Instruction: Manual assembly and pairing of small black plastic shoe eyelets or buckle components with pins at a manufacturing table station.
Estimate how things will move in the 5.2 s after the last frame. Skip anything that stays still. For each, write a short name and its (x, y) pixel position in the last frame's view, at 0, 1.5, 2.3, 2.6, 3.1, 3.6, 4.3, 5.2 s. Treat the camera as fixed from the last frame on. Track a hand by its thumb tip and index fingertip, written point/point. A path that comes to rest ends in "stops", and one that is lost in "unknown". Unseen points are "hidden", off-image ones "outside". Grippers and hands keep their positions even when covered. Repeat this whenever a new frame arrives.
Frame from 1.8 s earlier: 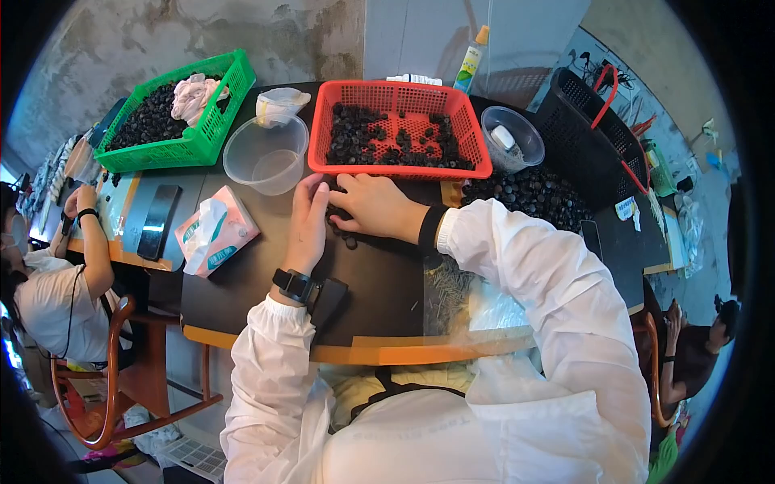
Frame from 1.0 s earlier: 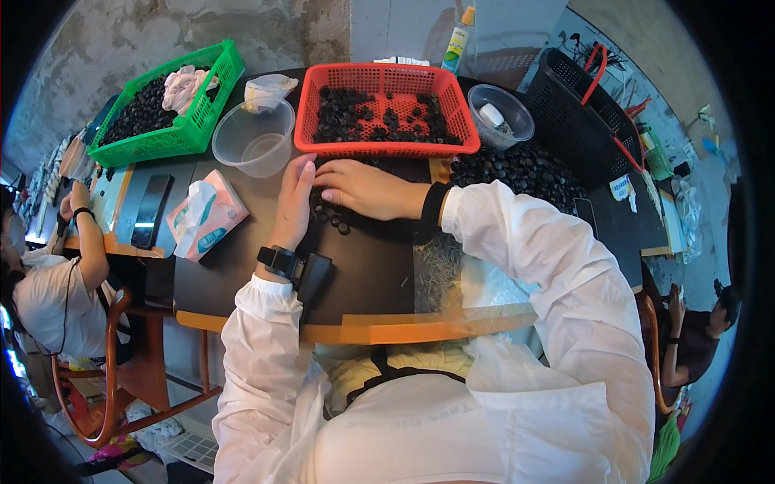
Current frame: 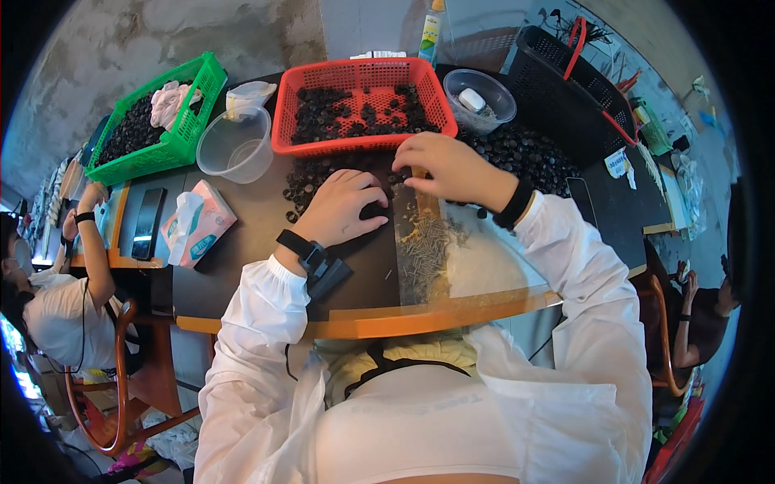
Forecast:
left hand: (381, 217)/(379, 206) (341, 198)/(343, 184) (350, 198)/(346, 184) (356, 209)/(353, 189) stops
right hand: (412, 182)/(404, 169) (399, 223)/(384, 200) unknown

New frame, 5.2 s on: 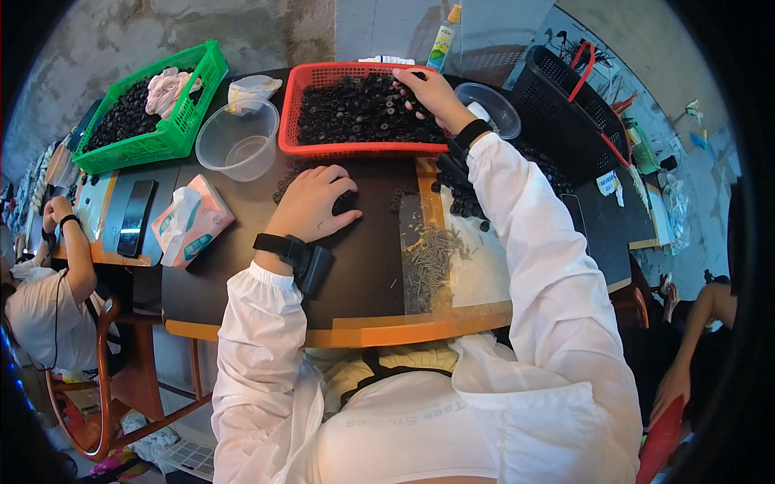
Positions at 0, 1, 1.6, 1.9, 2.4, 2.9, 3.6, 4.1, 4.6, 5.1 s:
handful of black discs: (412, 97) (400, 150) (378, 186) (376, 187) (379, 190) (393, 193) stops
left hand: (355, 211)/(351, 191) (350, 213)/(348, 191) (348, 211)/(347, 193) (357, 214)/(357, 200) (357, 212)/(359, 198) (338, 183)/(344, 167) (367, 222)/(368, 210) (395, 286)/(391, 271) (440, 310)/(457, 260) (469, 351)/(501, 332)
right hand: (394, 72)/(395, 87) (378, 161)/(381, 155) (371, 199)/(373, 177) (373, 203)/(370, 176) (378, 207)/(356, 173) (450, 177)/(432, 174) (495, 223)/(489, 219) (476, 254)/(474, 246) (473, 312)/(482, 311) (517, 314)/(531, 322)

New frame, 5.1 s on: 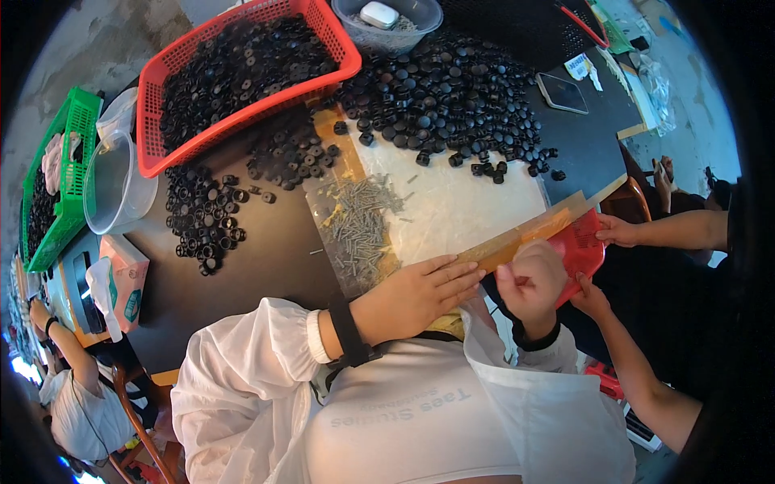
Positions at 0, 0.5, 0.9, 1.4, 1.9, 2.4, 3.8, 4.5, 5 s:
large pile of assembled black caps: (446, 103) (446, 103) (446, 103) (465, 96) (438, 100) (432, 103) (442, 95) (455, 92) (436, 83)
left hand: (445, 312)/(479, 283) (399, 242)/(428, 204) (428, 207)/(456, 139) (444, 175)/(463, 104) (501, 256)/(530, 193) (535, 247)/(553, 229) (472, 186)/(458, 123) (527, 178)/(527, 139) (571, 247)/(588, 206)
right hand: (493, 264)/(513, 275) (527, 197)/(537, 180) (478, 52)/(469, 35) (531, 88)/(502, 56) (534, 91)/(506, 59) (536, 117)/(513, 91) (551, 140)/(563, 119) (531, 150)/(528, 126) (586, 209)/(570, 186)

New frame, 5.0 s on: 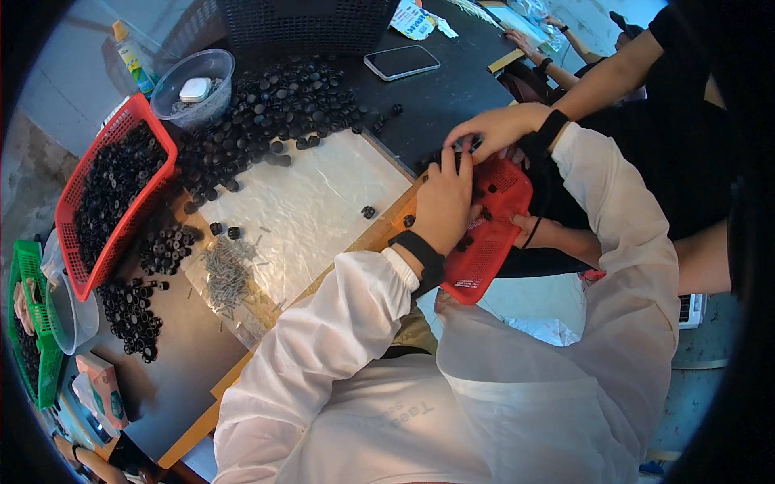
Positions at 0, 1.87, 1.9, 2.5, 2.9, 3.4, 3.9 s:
large pile of assembled black caps: (276, 119) (269, 100) (264, 102) (261, 114) (272, 104) (280, 97) (314, 104)
left hand: (473, 205)/(468, 156) (222, 229)/(191, 203) (209, 233)/(182, 211) (182, 234)/(175, 225) (241, 227)/(234, 218) (313, 209)/(280, 168) (393, 235)/(349, 148)
right hand: (473, 159)/(449, 145) (237, 174)/(209, 171) (238, 172)/(211, 171) (208, 210)/(193, 200) (247, 178)/(237, 171) (339, 131)/(320, 116) (358, 87)/(355, 74)

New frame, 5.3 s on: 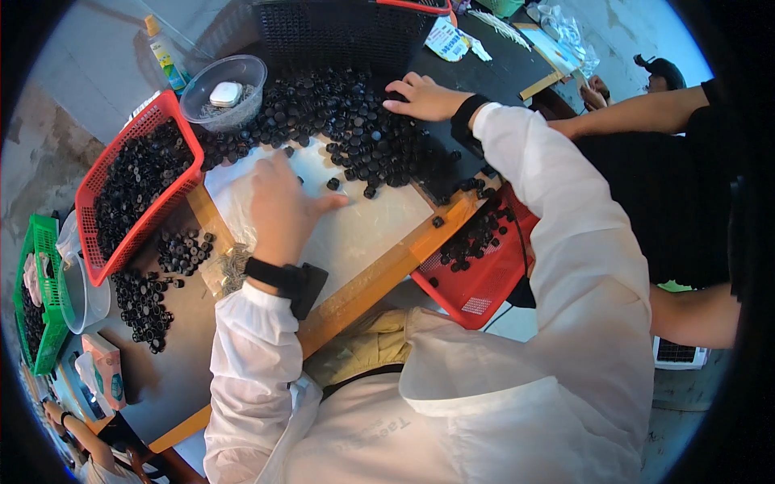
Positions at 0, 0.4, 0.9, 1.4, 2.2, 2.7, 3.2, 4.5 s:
large pile of assembled black caps: (345, 125) (341, 121) (323, 111) (339, 117) (350, 113) (372, 123) (373, 120) (324, 91)
left hand: (337, 200)/(280, 151) (434, 203)/(413, 157) (458, 211)/(436, 168) (326, 158)/(276, 102) (482, 211)/(464, 169) (403, 235)/(393, 199) (480, 255)/(480, 225) (411, 184)/(397, 137)
right hand: (385, 107)/(385, 89) (410, 143)/(411, 132) (450, 151)/(442, 138) (318, 96)/(321, 77) (453, 160)/(442, 145) (472, 122)/(449, 105) (502, 166)/(490, 170) (442, 124)/(417, 112)

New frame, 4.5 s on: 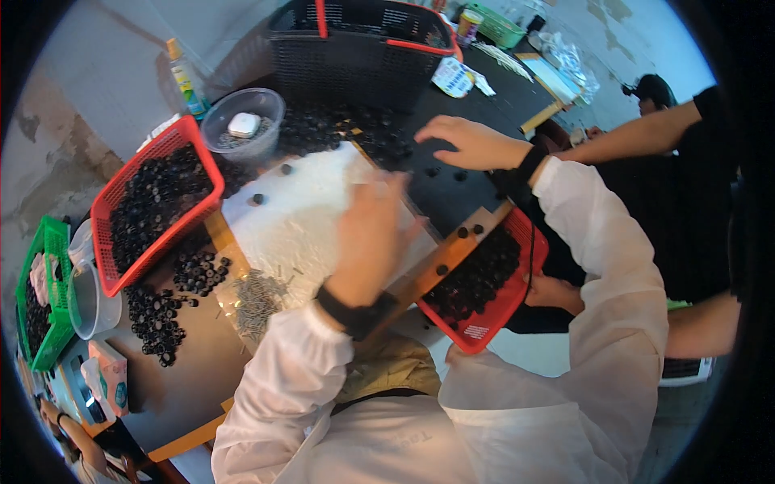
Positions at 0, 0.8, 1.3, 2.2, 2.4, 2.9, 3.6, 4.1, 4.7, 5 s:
large pile of assembled black caps: (339, 131) (326, 142) (319, 152) (318, 166) (327, 154) (330, 149) (349, 159) (392, 158) (440, 193) (427, 178)
left hand: (417, 220)/(405, 176) (289, 181)/(228, 165) (287, 182)/(227, 163) (249, 200)/(241, 178) (188, 225)/(188, 195) (280, 216)/(249, 175) (347, 193)/(333, 156) (400, 245)/(371, 170) (434, 222)/(435, 191) (372, 281)/(365, 249)
right hand: (447, 162)/(423, 151) (317, 138)/(313, 132) (308, 143)/(283, 137) (293, 173)/(279, 181) (320, 245)/(307, 246) (342, 208)/(330, 203) (365, 178)/(348, 164) (355, 137)/(348, 114) (431, 178)/(412, 163) (440, 154)/(428, 133)

